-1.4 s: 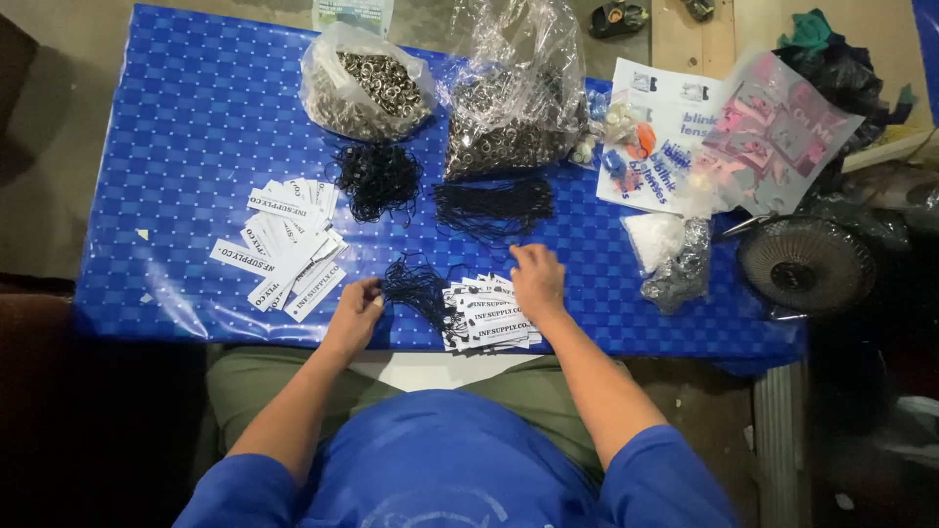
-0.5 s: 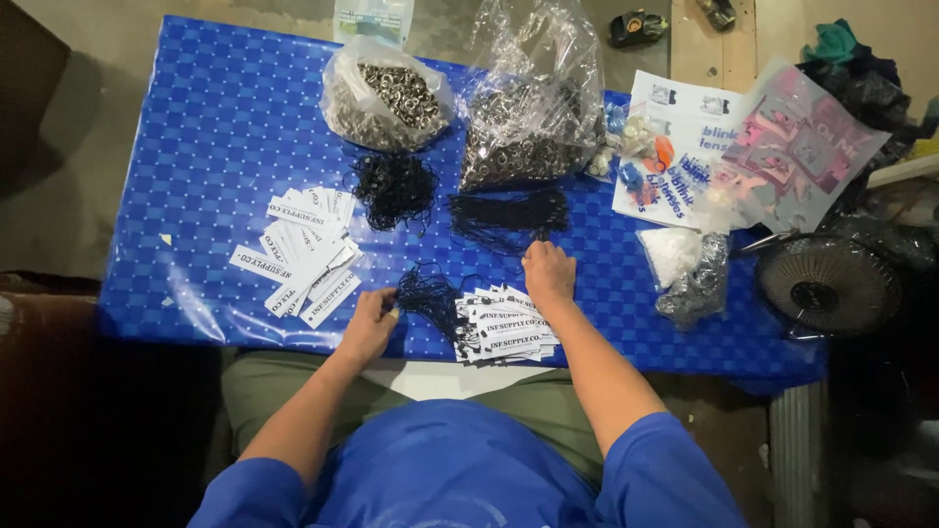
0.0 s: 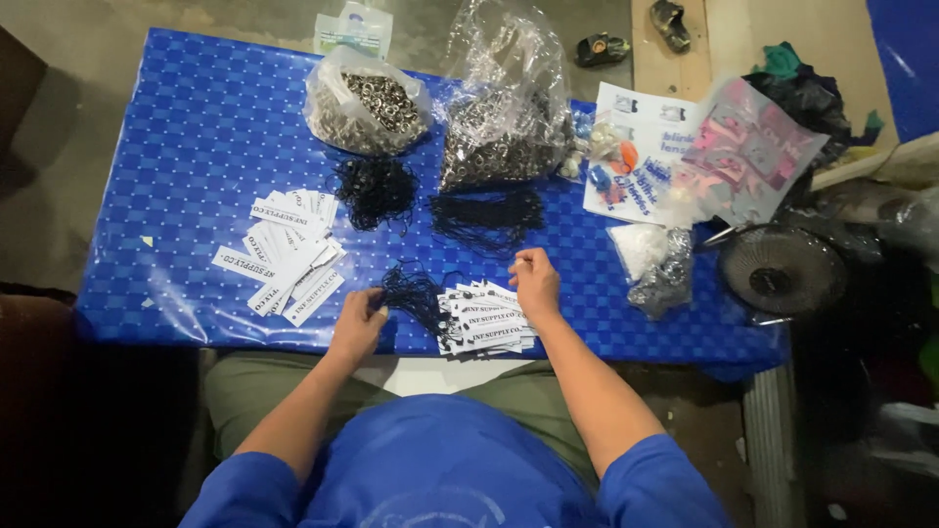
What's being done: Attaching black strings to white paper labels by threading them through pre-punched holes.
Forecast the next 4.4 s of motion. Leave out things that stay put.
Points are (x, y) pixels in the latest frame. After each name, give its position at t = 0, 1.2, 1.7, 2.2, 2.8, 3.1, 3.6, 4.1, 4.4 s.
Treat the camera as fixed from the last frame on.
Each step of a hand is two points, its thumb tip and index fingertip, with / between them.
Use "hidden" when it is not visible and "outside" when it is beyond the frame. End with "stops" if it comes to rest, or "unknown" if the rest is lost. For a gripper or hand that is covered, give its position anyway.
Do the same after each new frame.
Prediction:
thin black string: (515, 263) (506, 283) (499, 296) (507, 301) (536, 308) (543, 301) (536, 310) (480, 325) (478, 340)
left hand: (386, 311)/(380, 292) (451, 342)/(443, 306) (432, 341)/(443, 309) (465, 298)/(457, 297) (435, 297)/(431, 298) (447, 297)/(437, 310) (454, 314)/(444, 314) (466, 331)/(465, 324) (473, 344)/(482, 312)
right hand: (521, 262)/(517, 259) (505, 294)/(507, 293) (496, 296)/(496, 299) (507, 299)/(507, 295) (539, 310)/(539, 303) (544, 302)/(544, 296) (538, 321)/(535, 303) (489, 349)/(489, 330) (479, 353)/(479, 337)

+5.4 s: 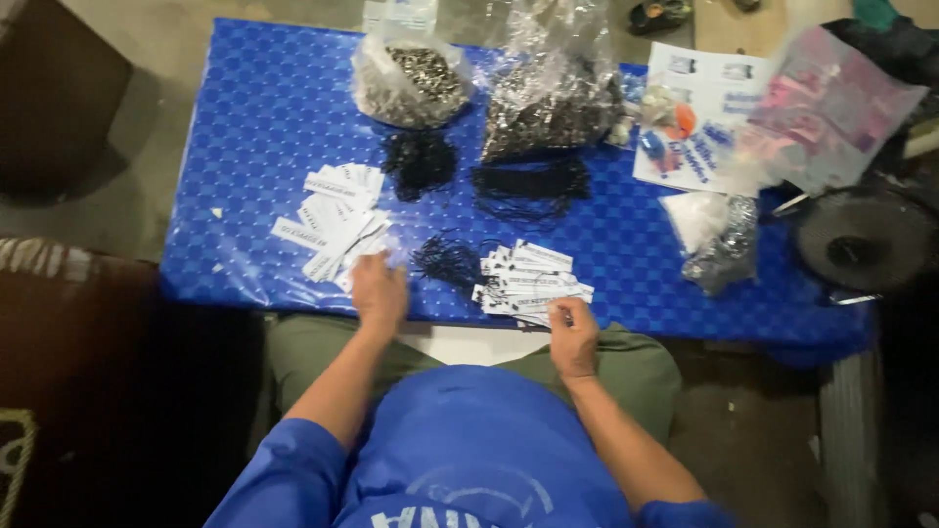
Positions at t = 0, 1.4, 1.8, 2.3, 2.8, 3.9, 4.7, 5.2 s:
white printed paper label: hidden (401, 258) (476, 305) (485, 298) (485, 312) (470, 331) (470, 342) (483, 327)
thin black string: (556, 312) (545, 314) (509, 293) (500, 294) (494, 301) (485, 311) stops
left hand: (398, 271)/(387, 255) (395, 269)/(400, 256) (460, 311)/(474, 295) (486, 312)/(498, 288) (490, 311)/(496, 299) (487, 312)/(483, 316) (486, 313)/(483, 316) (481, 305)/(481, 313)
right hand: (553, 305)/(553, 305) (541, 310)/(543, 314) (509, 299)/(509, 295) (499, 293)/(503, 301) (496, 301)/(500, 310) (490, 319)/(497, 324) stops

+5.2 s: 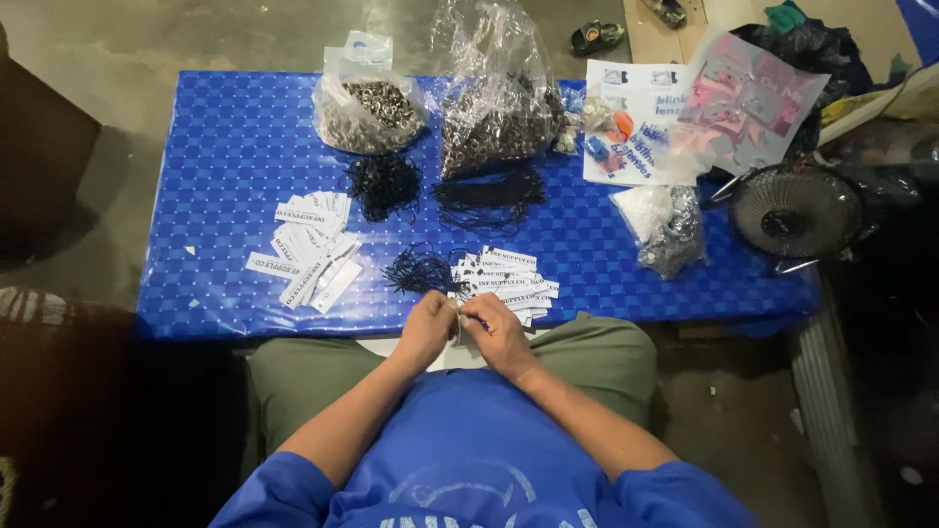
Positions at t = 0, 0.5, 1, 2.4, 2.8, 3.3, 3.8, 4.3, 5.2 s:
white printed paper label: (456, 327) (496, 296) (525, 293) (520, 285) (520, 285) (520, 285) (520, 285) (520, 285) hidden
thin black string: (455, 305) (434, 296) (424, 291) hidden hidden hidden hidden hidden hidden
thin black string: hidden hidden hidden hidden (544, 235) (552, 254) (482, 301) (507, 304) (463, 295)
left hand: (452, 306)/(453, 314) (401, 282)/(412, 288) (381, 281)/(389, 290) (378, 287)/(387, 286) (385, 287)/(388, 286) (391, 287)/(390, 286) (477, 301)/(480, 311) (422, 269)/(430, 273) (464, 295)/(464, 295)
right hand: (461, 316)/(461, 317) (521, 306)/(507, 280) (518, 312)/(520, 296) (533, 244)/(530, 222) (539, 246)/(544, 233) (552, 258)/(556, 262) (486, 299)/(490, 308) (509, 300)/(512, 309) (457, 310)/(464, 292)

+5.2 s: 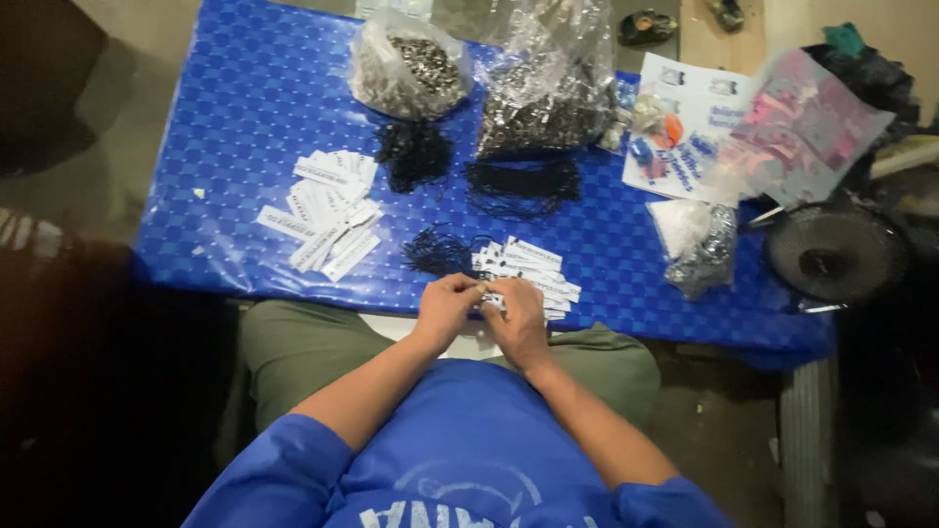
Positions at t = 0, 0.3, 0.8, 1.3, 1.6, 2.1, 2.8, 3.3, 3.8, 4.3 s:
white printed paper label: hidden (319, 244) (319, 244) (319, 244) (323, 234) (326, 221) (367, 226) (464, 280) (490, 309) (481, 319)
thin black string: (483, 289) (487, 300) (487, 308) (538, 300) (530, 307) (523, 309) (523, 309) (512, 304) (499, 292) (489, 297)
left hand: (482, 288)/(482, 287) (490, 304)/(488, 304) (482, 312)/(482, 311) (320, 259)/(288, 242) (304, 256)/(293, 257) (308, 240)/(304, 239) (374, 244)/(370, 232) (458, 292)/(455, 275) (482, 323)/(486, 299) (476, 313)/(481, 296)
right hand: (477, 306)/(486, 287) (484, 304)/(487, 305) (484, 313)/(487, 316) (534, 297)/(535, 304) (525, 300)/(528, 306) (523, 302)/(525, 306) (522, 305)/(524, 309) (507, 303)/(508, 309) (494, 293)/(499, 300) (489, 301)/(498, 309)

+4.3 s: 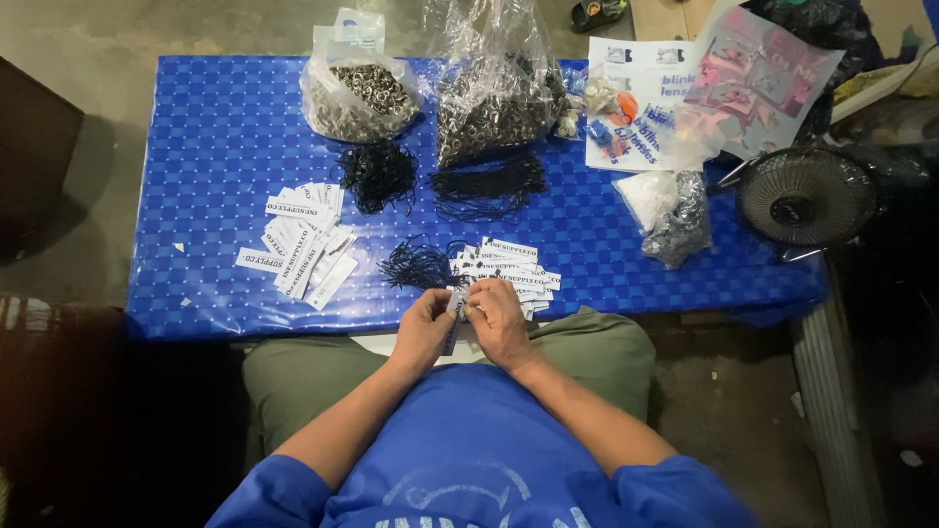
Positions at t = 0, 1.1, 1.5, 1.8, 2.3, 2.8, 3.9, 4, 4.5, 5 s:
white printed paper label: (453, 321) (457, 301) (457, 293) (491, 283) (524, 282) (511, 281) (517, 278) (517, 278) (517, 278) hidden
thin black string: (464, 299) (454, 290) (439, 283) (432, 285) (415, 285) (421, 287) hidden hidden hidden hidden
thin black string: hidden hidden hidden hidden hidden hidden hidden hidden (532, 226) (505, 244)
left hand: (455, 316)/(457, 300) (460, 295)/(457, 298) (437, 282)/(444, 285) (414, 276)/(421, 278) (366, 279)/(374, 284) (380, 283)/(389, 291) (375, 292)/(369, 288) (374, 292)/(369, 284) (376, 295)/(371, 284) (475, 275)/(484, 288)
right hand: (462, 303)/(473, 309) (457, 301)/(468, 306) (454, 308)/(450, 280) (478, 295)/(478, 267) (508, 307)/(506, 288) (520, 298)/(515, 270) (535, 230)/(528, 210) (534, 228)/(527, 208) (533, 237)/(534, 228) (510, 255)/(509, 246)

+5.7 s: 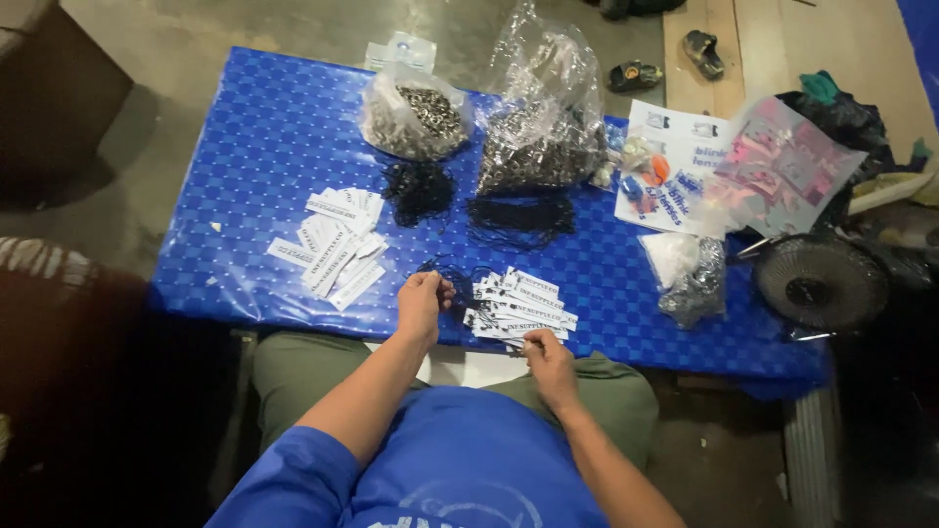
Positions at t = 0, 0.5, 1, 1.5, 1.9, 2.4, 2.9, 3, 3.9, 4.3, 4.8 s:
white printed paper label: hidden hidden (328, 258) (328, 258) (332, 257) (325, 251) (442, 290) (460, 307) (466, 305) (478, 325) (474, 347)
thin black string: (524, 340) (496, 321) (499, 328) (529, 317) (528, 331) (513, 341) (518, 329) (511, 315) (478, 329) (490, 311) (490, 318)
left hand: (437, 276)/(440, 279) (493, 316)/(494, 316) (500, 330)/(501, 332) (398, 280)/(391, 266) (329, 280)/(312, 277) (334, 264)/(327, 267) (426, 315)/(428, 303) (437, 327)/(443, 312) (463, 316)/(456, 278) (476, 324)/(485, 304) (476, 336)/(488, 322)
right hand: (530, 344)/(526, 339) (488, 341)/(495, 328) (497, 330)/(500, 331) (530, 313)/(528, 320) (530, 325)/(525, 337) (514, 337)/(518, 344) (516, 327)/(515, 333) (506, 324)/(509, 328) (486, 331)/(486, 334) (496, 317)/(497, 326) (492, 322)/(498, 334)

